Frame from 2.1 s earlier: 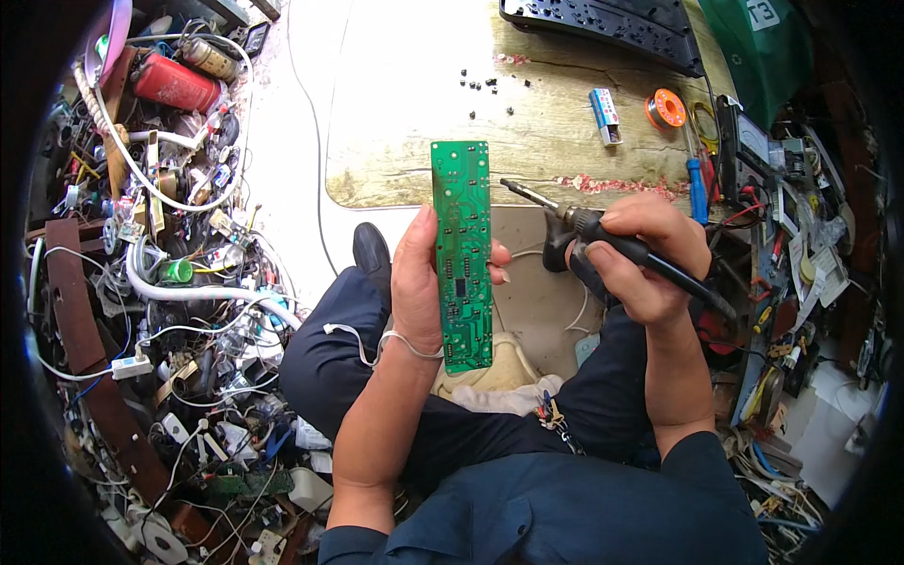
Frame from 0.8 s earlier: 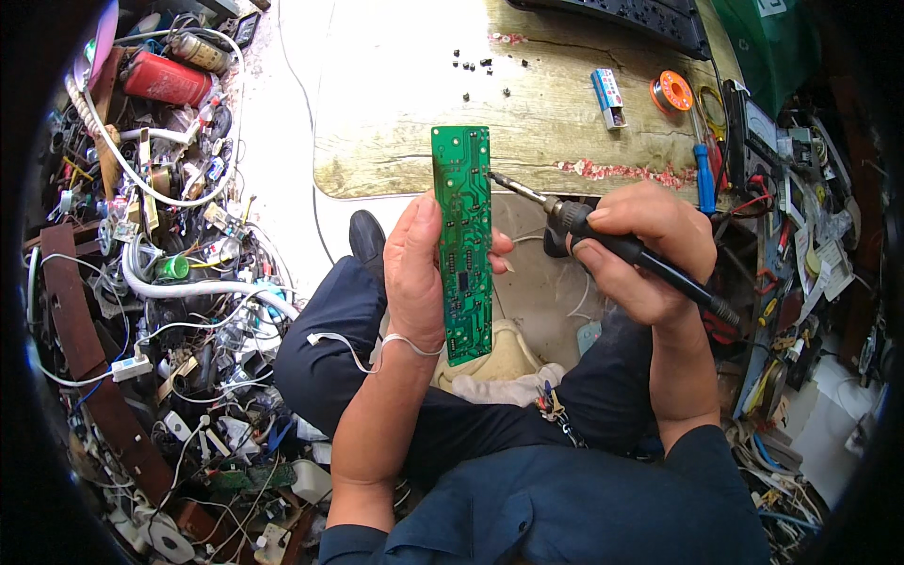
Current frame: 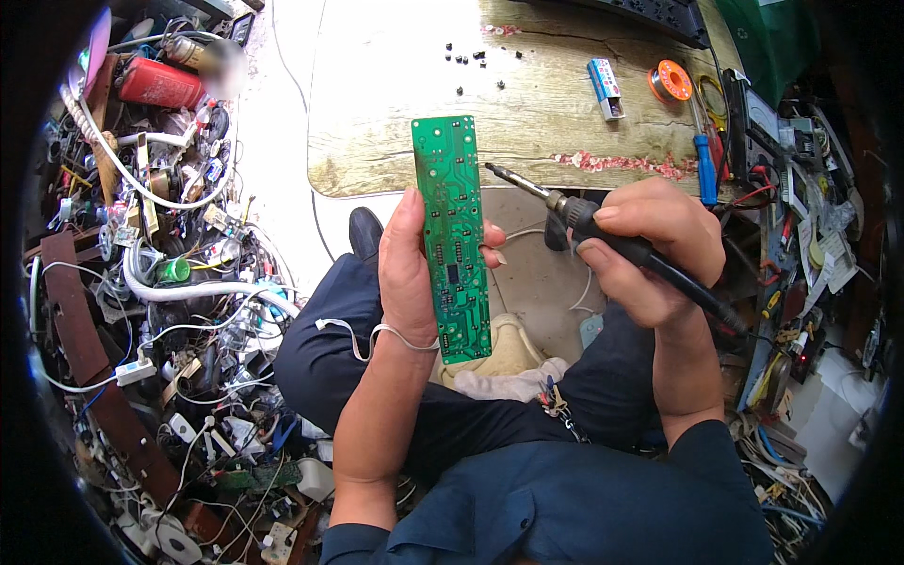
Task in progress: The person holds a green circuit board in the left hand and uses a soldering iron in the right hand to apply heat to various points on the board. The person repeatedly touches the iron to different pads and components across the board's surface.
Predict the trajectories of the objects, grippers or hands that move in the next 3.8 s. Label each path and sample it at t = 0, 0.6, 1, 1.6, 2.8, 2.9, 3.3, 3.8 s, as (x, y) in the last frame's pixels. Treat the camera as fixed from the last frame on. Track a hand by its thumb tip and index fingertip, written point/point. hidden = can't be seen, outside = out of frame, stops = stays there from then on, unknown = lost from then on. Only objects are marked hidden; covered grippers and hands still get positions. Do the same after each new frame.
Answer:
green circuit board: (455, 239) (450, 242) (442, 229) (378, 192) (428, 218) (431, 222) (444, 223) (444, 223)
black-handled soldering iron: (614, 239) (609, 240) (640, 228) (665, 201) (651, 242) (634, 254) (622, 265) (617, 268)
left hand: (400, 189)/(463, 190) (393, 192)/(462, 190) (374, 192)/(456, 186) (270, 151)/(393, 115) (356, 171)/(435, 157) (358, 177)/(436, 163) (376, 179)/(448, 169) (380, 179)/(448, 168)
right hand: (585, 247)/(606, 216) (578, 249)/(597, 217) (615, 253)/(656, 214) (640, 196)/(666, 180) (618, 247)/(664, 226) (608, 265)/(653, 243) (586, 268)/(631, 248) (582, 267)/(626, 248)

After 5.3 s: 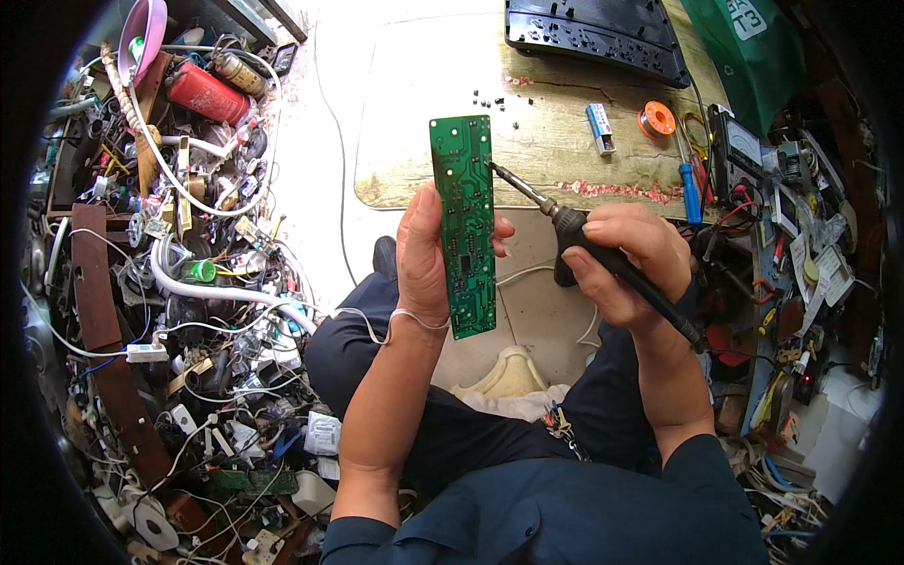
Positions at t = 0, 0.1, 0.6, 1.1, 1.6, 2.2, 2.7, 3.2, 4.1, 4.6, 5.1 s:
green circuit board: (468, 227) (467, 227) (464, 227) (461, 228) (461, 230) (457, 241) (441, 242) (442, 244) (440, 246) (434, 247) (450, 247)
black-handled soldering iron: (596, 249) (597, 249) (600, 250) (594, 245) (590, 243) (571, 239) (607, 223) (600, 229) (665, 207) (654, 193) (639, 232)
left hand: (410, 187)/(475, 183) (410, 187)/(475, 183) (409, 188)/(473, 182) (405, 184)/(474, 183) (406, 190)/(469, 184) (443, 195)/(459, 199) (417, 202)/(437, 202) (396, 201)/(452, 198) (391, 203)/(449, 203) (380, 207)/(443, 198) (401, 205)/(463, 206)

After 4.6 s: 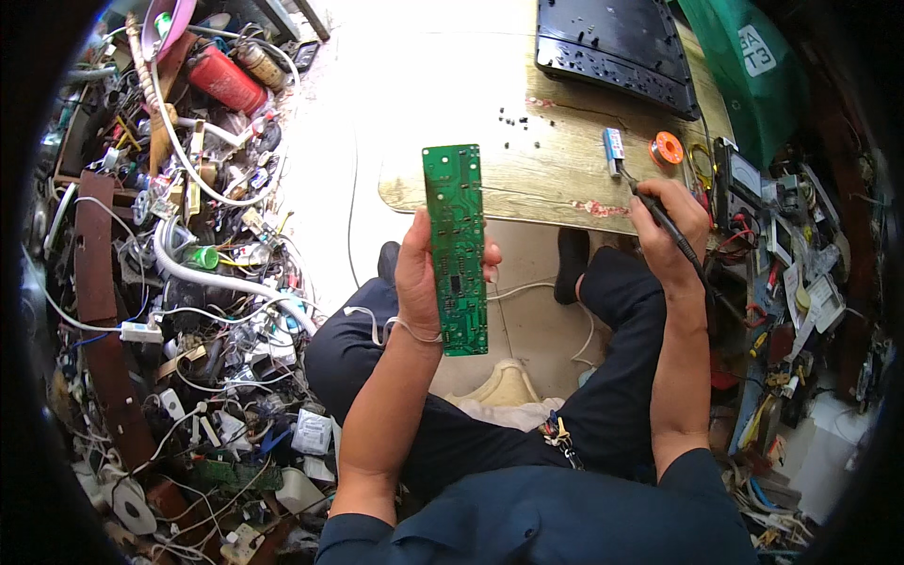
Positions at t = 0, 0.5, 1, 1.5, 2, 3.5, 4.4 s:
green circuit board: (458, 250) (472, 252) (486, 257) (491, 257) (492, 256) (495, 254) (458, 252)
black-handled soldering iron: (661, 216) (648, 249) (614, 265) (608, 264) (609, 261) (607, 262) (607, 244)
left hand: (409, 208)/(471, 205) (428, 208)/(487, 215) (454, 212)/(498, 224) (452, 212)/(502, 221) (454, 212)/(499, 219) (475, 215)/(499, 219) (436, 212)/(458, 216)
right hand: (643, 200)/(648, 189) (630, 250)/(651, 230) (588, 270)/(612, 244) (584, 268)/(605, 242) (585, 266)/(607, 239) (582, 262)/(599, 239) (585, 238)/(600, 223)

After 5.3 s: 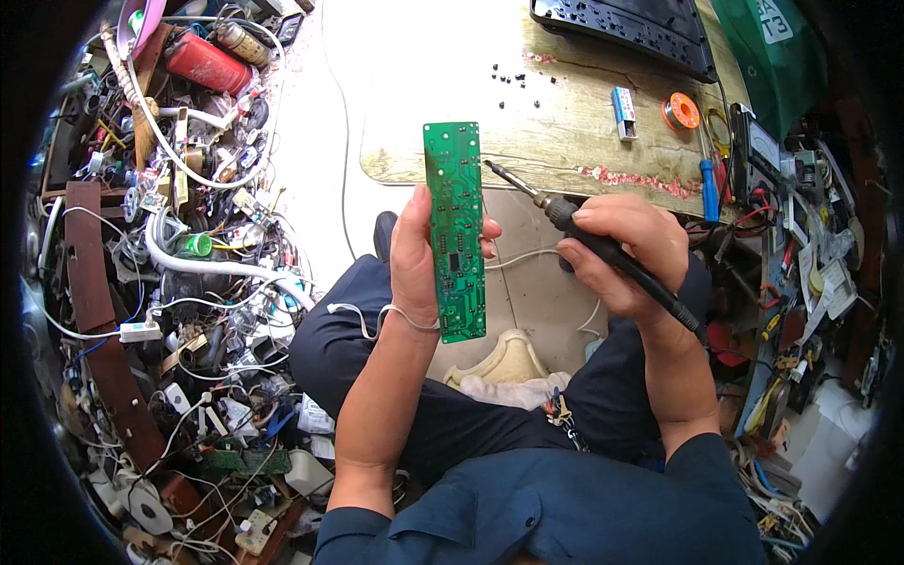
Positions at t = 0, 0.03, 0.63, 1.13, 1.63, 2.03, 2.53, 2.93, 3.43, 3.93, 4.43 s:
green circuit board: (456, 232) (457, 231) (462, 233) (463, 232) (463, 231) (459, 230) (454, 231) (457, 191) (416, 165) (448, 221) (454, 223)
black-handled soldering iron: (592, 237) (593, 237) (591, 238) (593, 239) (596, 240) (595, 235) (599, 240) (658, 262) (757, 350) (624, 233) (581, 217)
left hand: (412, 186)/(467, 188) (413, 187)/(468, 189) (416, 189)/(469, 187) (428, 189)/(469, 193) (422, 187)/(469, 190) (414, 187)/(466, 189) (403, 188)/(464, 190) (396, 144)/(475, 145) (250, 72)/(467, 49) (413, 164)/(453, 173) (420, 175)/(459, 185)

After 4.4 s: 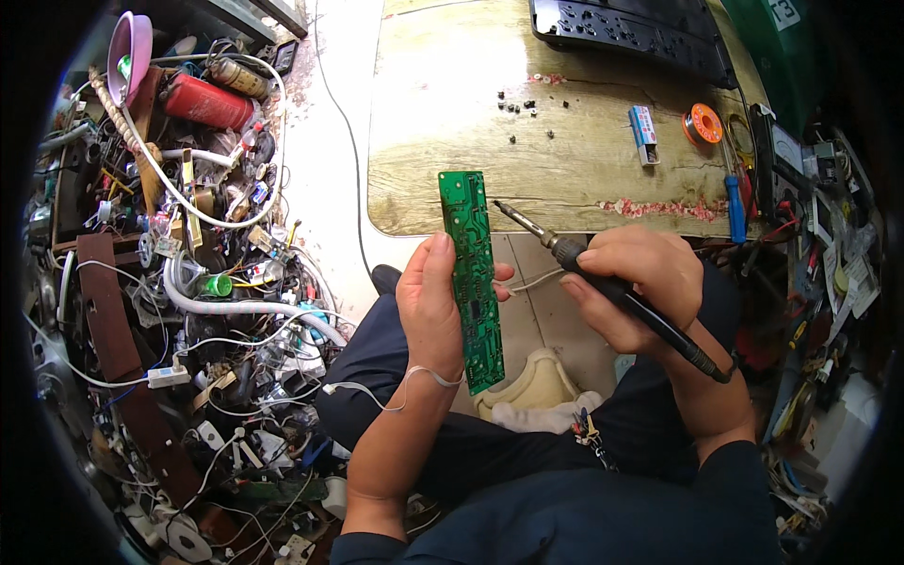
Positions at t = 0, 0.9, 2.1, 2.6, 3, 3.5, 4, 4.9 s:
green circuit board: (473, 280) (471, 285) (470, 272) (443, 282) (441, 283) (449, 284) stops
black-handled soldering iron: (606, 280) (596, 283) (584, 286) (608, 279) (589, 285) (579, 286) hidden hidden
left hand: (433, 233)/(475, 235) (429, 238)/(472, 239) (468, 248)/(469, 240) (403, 240)/(448, 240) (394, 241)/(452, 238) (404, 244)/(459, 242) stops
right hand: (572, 281)/(591, 260) (562, 281)/(574, 257) (556, 277)/(561, 260) (575, 273)/(587, 254) (556, 292)/(576, 265) (549, 287)/(562, 265) unknown

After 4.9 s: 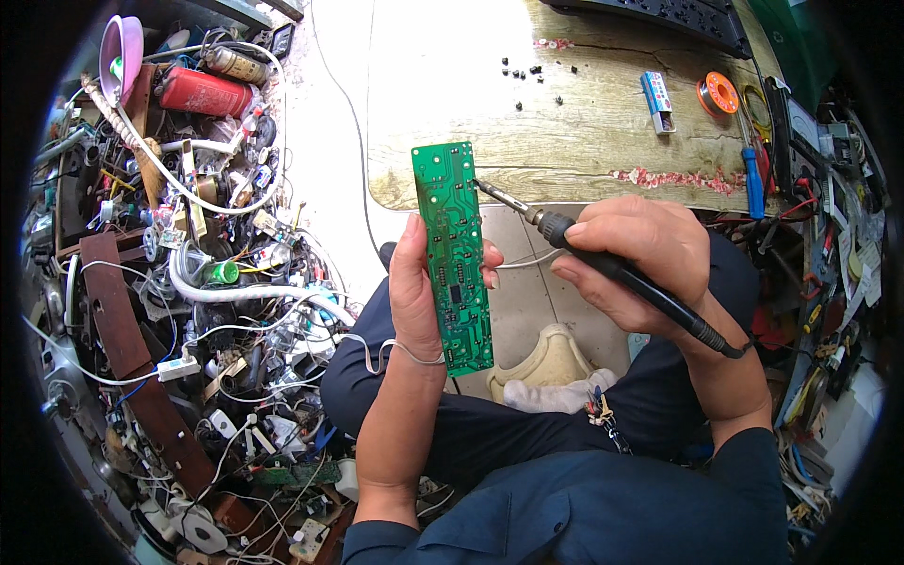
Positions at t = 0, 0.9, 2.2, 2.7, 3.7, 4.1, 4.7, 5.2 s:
green circuit board: (453, 257) (455, 257) (451, 254) (450, 250) (538, 283) (563, 276) (574, 265) (569, 265)
black-handled soldering iron: hidden (601, 257) (610, 255) (627, 258) (737, 154) (743, 137) (737, 133) (735, 135)
left hand: (407, 219)/(464, 213) (405, 217)/(467, 213) (397, 219)/(470, 213) (390, 215)/(464, 205) (509, 232)/(551, 245) (534, 218)/(580, 232) (541, 205)/(595, 220) (533, 203)/(587, 218)

